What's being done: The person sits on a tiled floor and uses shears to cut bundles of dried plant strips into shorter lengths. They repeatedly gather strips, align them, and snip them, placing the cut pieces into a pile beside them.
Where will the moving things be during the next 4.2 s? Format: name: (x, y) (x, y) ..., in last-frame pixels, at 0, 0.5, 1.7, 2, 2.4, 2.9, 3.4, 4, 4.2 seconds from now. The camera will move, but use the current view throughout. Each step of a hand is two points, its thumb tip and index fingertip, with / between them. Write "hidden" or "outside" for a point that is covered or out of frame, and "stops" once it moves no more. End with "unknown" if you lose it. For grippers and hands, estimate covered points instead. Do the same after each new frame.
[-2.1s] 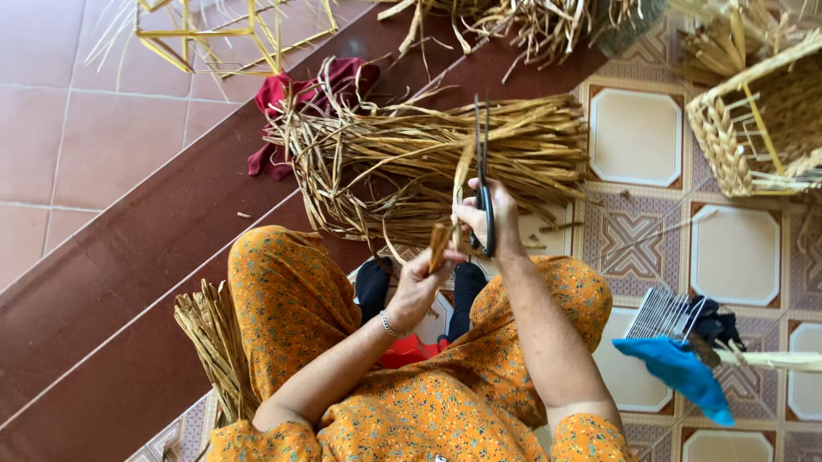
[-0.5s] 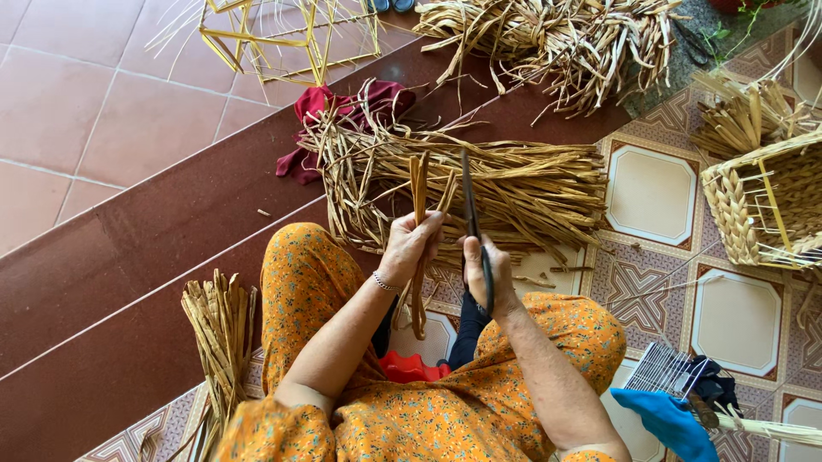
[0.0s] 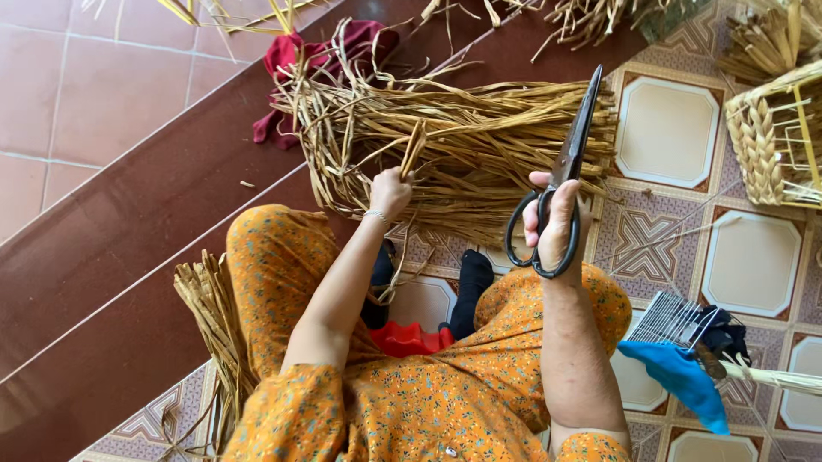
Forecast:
large black metal shears: (560, 186) (563, 177) (433, 268) (431, 281) (479, 207) (474, 199) (476, 204) (558, 195) (578, 190)
handful of dried plant strips: (401, 180) (421, 179) (372, 163) (337, 149) (362, 181) (387, 201) (386, 202) (401, 155) (424, 152)
left hand: (412, 173)/(406, 177) (423, 185)/(424, 184) (372, 134)/(385, 121) (326, 112)/(346, 97) (382, 152)/(390, 155) (414, 182)/(423, 191) (413, 182)/(419, 193) (416, 150)/(413, 154) (436, 159)/(432, 156)
right hand: (576, 186)/(533, 182) (558, 174)/(532, 181) (427, 288)/(418, 271) (425, 307)/(415, 282) (467, 226)/(463, 195) (474, 214)/(462, 192) (469, 216)/(468, 206) (581, 192)/(526, 189) (598, 185)/(549, 183)

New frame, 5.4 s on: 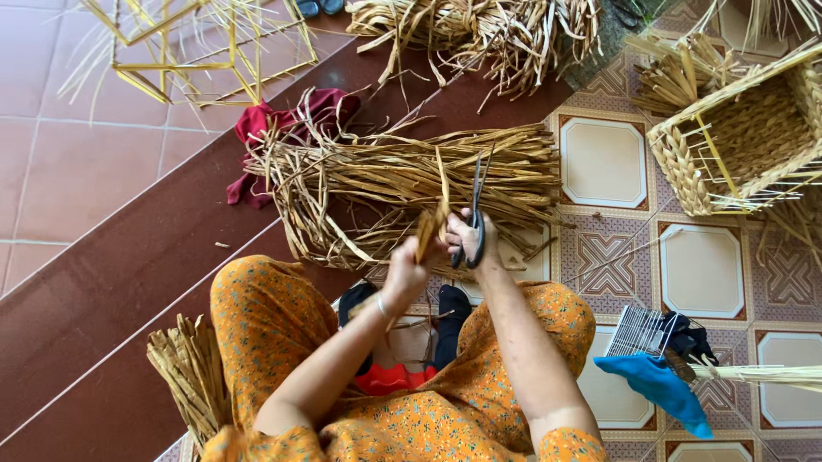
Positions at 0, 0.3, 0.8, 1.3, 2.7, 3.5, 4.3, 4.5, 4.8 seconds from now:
large black metal shears: (474, 218) (466, 203) (414, 235) (412, 234) (528, 210) (520, 214) (409, 245) (408, 244) (417, 226)
handful of dried plant strips: (426, 241) (386, 242) (340, 220) (353, 237) (401, 284) (388, 234) (338, 235) (330, 233) (358, 245)
left hand: (442, 253)/(444, 250) (407, 238)/(413, 231) (356, 202)/(360, 195) (371, 222)/(376, 216) (416, 285)/(415, 280) (409, 242)/(412, 240) (336, 207)/(349, 200) (336, 208)/(344, 198) (373, 237)/(381, 232)
right hand: (455, 216)/(464, 209) (438, 228)/(442, 204) (412, 256)/(399, 238) (406, 243)/(402, 234) (539, 207)/(507, 208) (488, 219)/(496, 212) (394, 274)/(390, 257) (395, 270)/(393, 254) (396, 252)/(399, 235)

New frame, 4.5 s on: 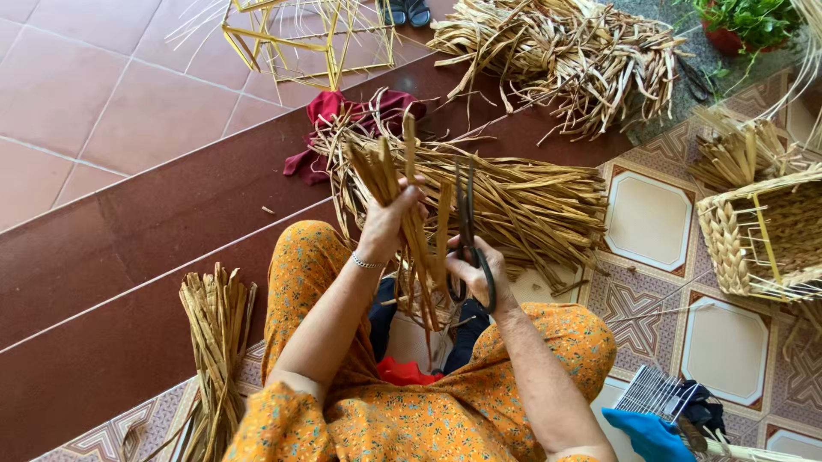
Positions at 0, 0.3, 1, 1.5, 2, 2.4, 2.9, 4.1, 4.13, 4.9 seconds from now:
large black metal shears: (467, 241) (481, 227) (467, 239) (469, 235) (478, 233) (472, 235) (510, 219) (513, 217) (512, 217) (464, 244)
handful of dried plant strips: (403, 212) (423, 230) (412, 228) (410, 229) (411, 229) (410, 231) (429, 245) (442, 251) (441, 251) (414, 227)
left hand: (417, 191)/(424, 185) (440, 226)/(445, 224) (429, 215)/(432, 216) (428, 217)/(429, 216) (429, 217)/(430, 221) (424, 212)/(426, 226) (450, 245)/(452, 242) (462, 256)/(463, 252) (461, 256)/(464, 249) (431, 215)/(431, 216)
right hand: (450, 262)/(451, 247) (454, 246)/(461, 231) (463, 246)/(454, 235) (457, 246)/(461, 234) (472, 241)/(460, 241) (473, 243)/(461, 228) (480, 231)/(490, 214) (481, 233)/(494, 215) (480, 233)/(493, 215) (460, 257)/(454, 240)

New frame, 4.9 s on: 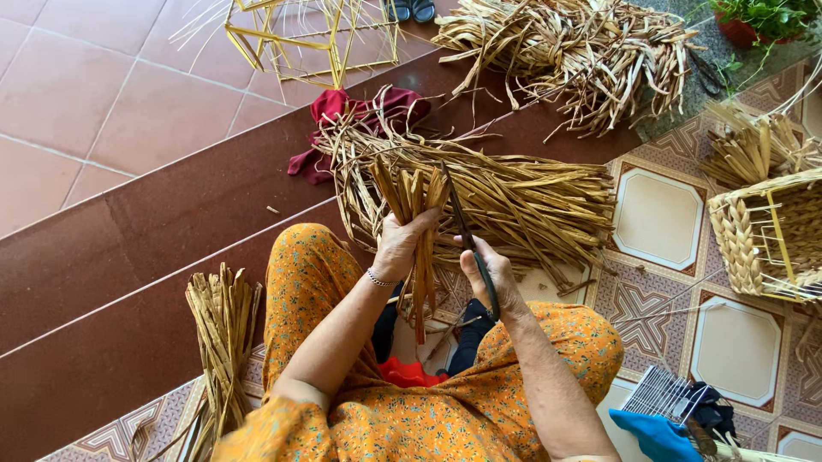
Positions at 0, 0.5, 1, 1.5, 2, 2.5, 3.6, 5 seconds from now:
large black metal shears: (467, 241) (485, 232) (481, 236) (479, 229) stops
handful of dried plant strips: (417, 225) (421, 224) (382, 180) (414, 153) (281, 165) (360, 214) (404, 224) (425, 230)
left hand: (434, 212)/(434, 214) (436, 209)/(439, 210) (402, 161)/(407, 157) (429, 135)/(437, 129) (137, 99)/(155, 98) (241, 169)/(220, 176) (384, 219)/(384, 228) (412, 237)/(419, 251)
right hand: (463, 254)/(459, 237) (473, 239)/(470, 234) (468, 246)/(493, 225) (405, 244)/(411, 186) (432, 253)/(432, 249) (491, 246)/(472, 232) (468, 248)/(477, 234) (454, 204)/(442, 189)

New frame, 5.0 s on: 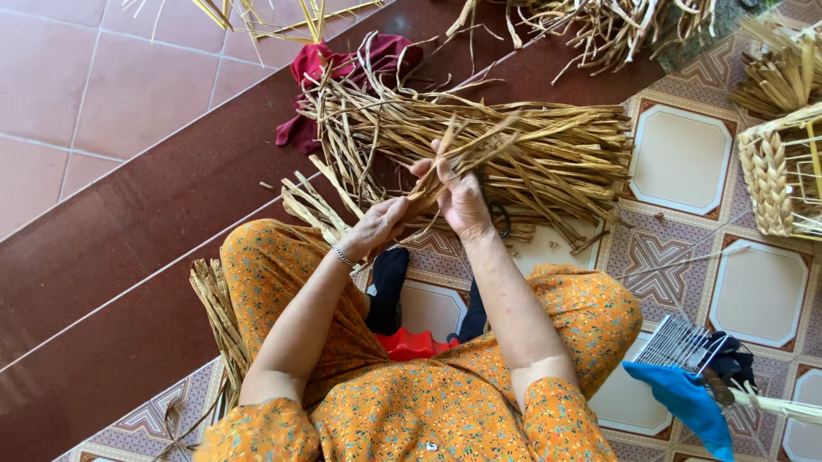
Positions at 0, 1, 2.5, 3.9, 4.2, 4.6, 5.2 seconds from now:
large black metal shears: (496, 216) (496, 216) (469, 209) (495, 173) (498, 178) (508, 176) (486, 182)
handful of dried plant strips: (417, 193) (402, 184) (372, 153) (381, 164) (381, 161) (379, 162) (399, 186)
left hand: (405, 200)/(414, 213) (420, 188)/(425, 182) (389, 149)/(389, 138) (390, 171)/(396, 161) (390, 173)/(396, 165) (388, 174)/(397, 157) (396, 196)/(409, 182)
right hand: (446, 163)/(433, 145) (440, 208)/(444, 187) (487, 201)/(462, 198) (509, 176)/(484, 158) (509, 182)/(490, 154) (506, 179)/(488, 165) (510, 180)/(469, 172)

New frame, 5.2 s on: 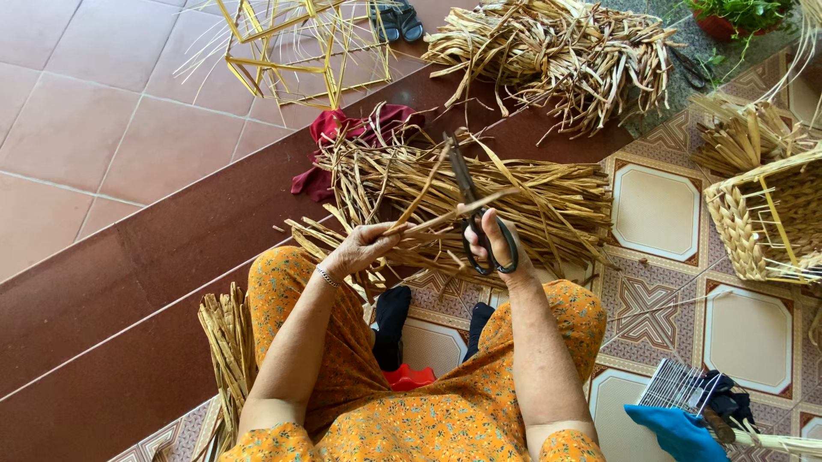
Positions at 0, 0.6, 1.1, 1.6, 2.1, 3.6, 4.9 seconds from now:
large black metal shears: (474, 212) (478, 226) (448, 240) (440, 255) (439, 248) (444, 254) (467, 231)
handful of dried plant strips: (398, 228) (348, 200) (353, 201) (353, 202) (350, 199) (319, 194) (310, 187)
left hand: (396, 237)/(407, 225) (357, 200)/(363, 201) (366, 207)/(371, 202) (363, 203)/(374, 213) (359, 201)/(371, 214) (334, 192)/(339, 197) (335, 190)/(332, 181)
right hand: (494, 213)/(460, 214) (482, 239)/(468, 222) (443, 261)/(452, 231) (438, 266)/(436, 247) (442, 252)/(432, 257) (469, 249)/(429, 255) (477, 221)/(450, 230)

